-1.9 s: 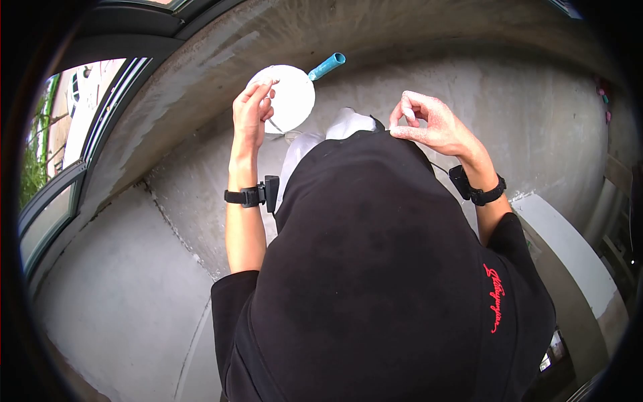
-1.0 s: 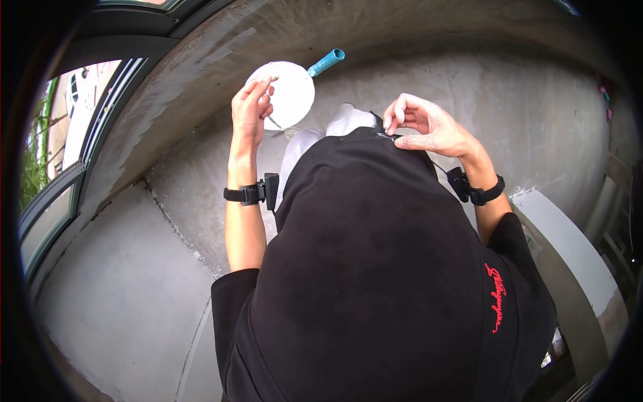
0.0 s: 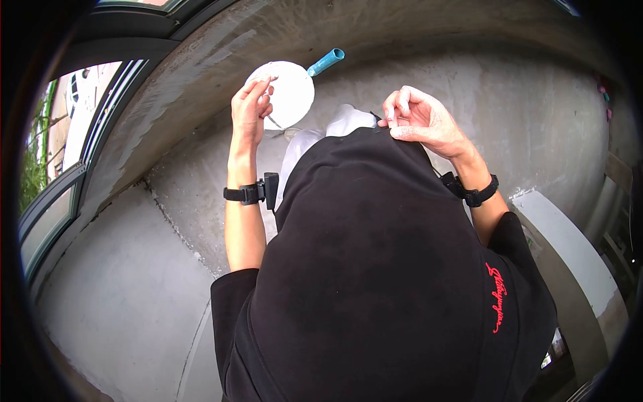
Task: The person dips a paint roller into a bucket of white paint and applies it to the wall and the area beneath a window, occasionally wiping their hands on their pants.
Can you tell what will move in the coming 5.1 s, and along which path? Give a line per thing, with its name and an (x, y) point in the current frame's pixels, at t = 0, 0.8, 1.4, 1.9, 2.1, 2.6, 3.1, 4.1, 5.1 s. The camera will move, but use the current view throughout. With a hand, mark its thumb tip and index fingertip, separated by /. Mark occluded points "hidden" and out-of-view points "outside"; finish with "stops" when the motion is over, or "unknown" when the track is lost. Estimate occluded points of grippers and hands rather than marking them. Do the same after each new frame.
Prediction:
white paint bucket: (283, 94) (283, 94) (283, 96) (282, 95) (282, 95) (283, 95) (283, 94) (265, 103) (272, 103)
blue-handled paint roller: (313, 70) (312, 71) (312, 71) (311, 71) (311, 71) (312, 71) (312, 70) (306, 82) (314, 100)
left hand: (266, 80)/(274, 79) (262, 80)/(274, 78) (262, 80)/(273, 78) (263, 79)/(274, 78) (263, 79)/(273, 78) (263, 79)/(274, 78) (263, 79)/(274, 78) (255, 79)/(257, 87) (277, 92)/(280, 100)
right hand: (395, 137)/(407, 118) (400, 147)/(403, 128) (399, 148)/(401, 127) (398, 148)/(402, 130) (401, 149)/(404, 131) (406, 137)/(401, 130) (423, 130)/(424, 149) (311, 83)/(320, 69) (326, 107)/(337, 98)

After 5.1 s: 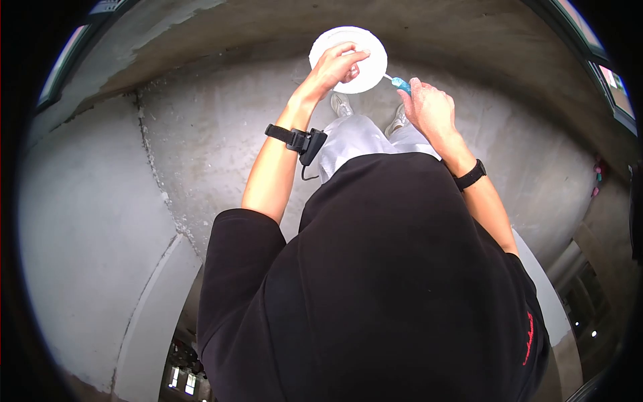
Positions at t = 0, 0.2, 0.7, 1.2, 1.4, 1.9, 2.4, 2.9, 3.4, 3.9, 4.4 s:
white paint bucket: (354, 61) (353, 65) (349, 65) (354, 64) (356, 66) (346, 63) (323, 64) (310, 67) (294, 77) (282, 96) (280, 111)
blue-handled paint roller: (393, 80) (392, 82) (386, 75) (389, 73) (388, 76) (383, 77) (369, 68) (392, 49) (393, 10) outside outside
left hand: (367, 54)/(363, 62) (372, 55)/(364, 63) (359, 48)/(350, 58) (346, 45)/(351, 49) (348, 44)/(354, 47) (342, 46)/(348, 49) (318, 42)/(322, 44) (295, 47)/(300, 50) (278, 62)/(283, 66) (268, 89)/(272, 92) (268, 108)/(272, 111)
right hand: (402, 92)/(415, 91) (404, 95)/(415, 93) (397, 86)/(409, 83) (395, 83)/(407, 81) (393, 84)/(402, 82) (394, 85)/(399, 86) (394, 86)/(405, 83) (420, 73)/(431, 69) (430, 32)/(439, 28) outside outside

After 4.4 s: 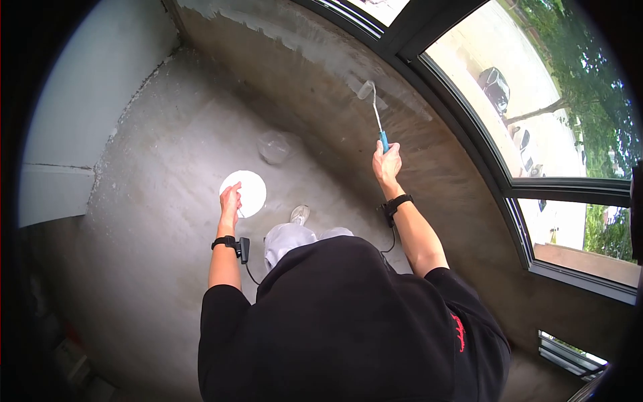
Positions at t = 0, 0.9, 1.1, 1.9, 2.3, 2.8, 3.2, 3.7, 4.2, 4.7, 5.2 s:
white paint bucket: (245, 193) (236, 204) (236, 204) (238, 203) (241, 199) (246, 194) (244, 200) (236, 209) (237, 202) (259, 180) (287, 178)
blue-handled paint roller: (377, 115) (347, 87) (348, 84) (396, 130) (425, 167) (414, 146) (381, 106) (343, 65) (374, 95) (433, 167) (455, 204)
left hand: (240, 183)/(240, 188) (228, 197)/(230, 202) (227, 197)/(229, 202) (227, 191)/(229, 197) (228, 184)/(229, 191) (233, 180)/(235, 187) (231, 188)/(234, 195) (224, 199)/(226, 206) (227, 191)/(229, 198) (251, 167)/(251, 175) (278, 162)/(278, 169)
right hand: (380, 140)/(389, 146) (346, 103)/(348, 116) (347, 102)/(350, 113) (394, 154)/(396, 162) (419, 192)/(420, 199) (411, 175)/(413, 182) (382, 132)/(386, 141) (348, 87)/(354, 98) (376, 120)/(381, 130) (430, 194)/(430, 201) (445, 228)/(444, 234)

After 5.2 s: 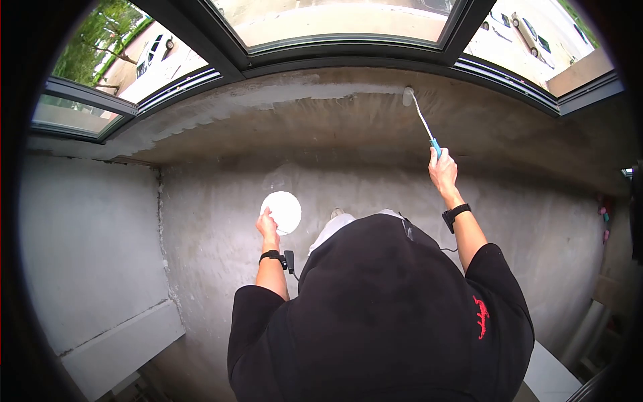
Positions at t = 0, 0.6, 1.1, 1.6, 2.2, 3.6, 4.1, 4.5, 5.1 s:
white paint bucket: (282, 212) (282, 228) (279, 241) (282, 229) (290, 218) (280, 230) (281, 233) (282, 229) (285, 228)
blue-handled paint roller: (423, 121) (369, 118) (341, 117) (413, 121) (462, 140) (323, 108) (371, 110) (456, 128) (440, 124)
left hand: (266, 207)/(271, 211) (265, 223)/(270, 227) (261, 237)/(267, 240) (265, 224)/(270, 228) (271, 211)/(275, 215) (261, 231)/(266, 234) (261, 230)/(267, 234) (263, 226)/(268, 229) (265, 225)/(271, 229)
right hand: (432, 148)/(438, 154) (383, 140)/(393, 144) (357, 134)/(368, 136) (425, 145)/(434, 149) (465, 159)/(471, 165) (340, 126)/(351, 129) (386, 134)/(394, 137) (460, 154)/(464, 160) (445, 151)/(449, 157)

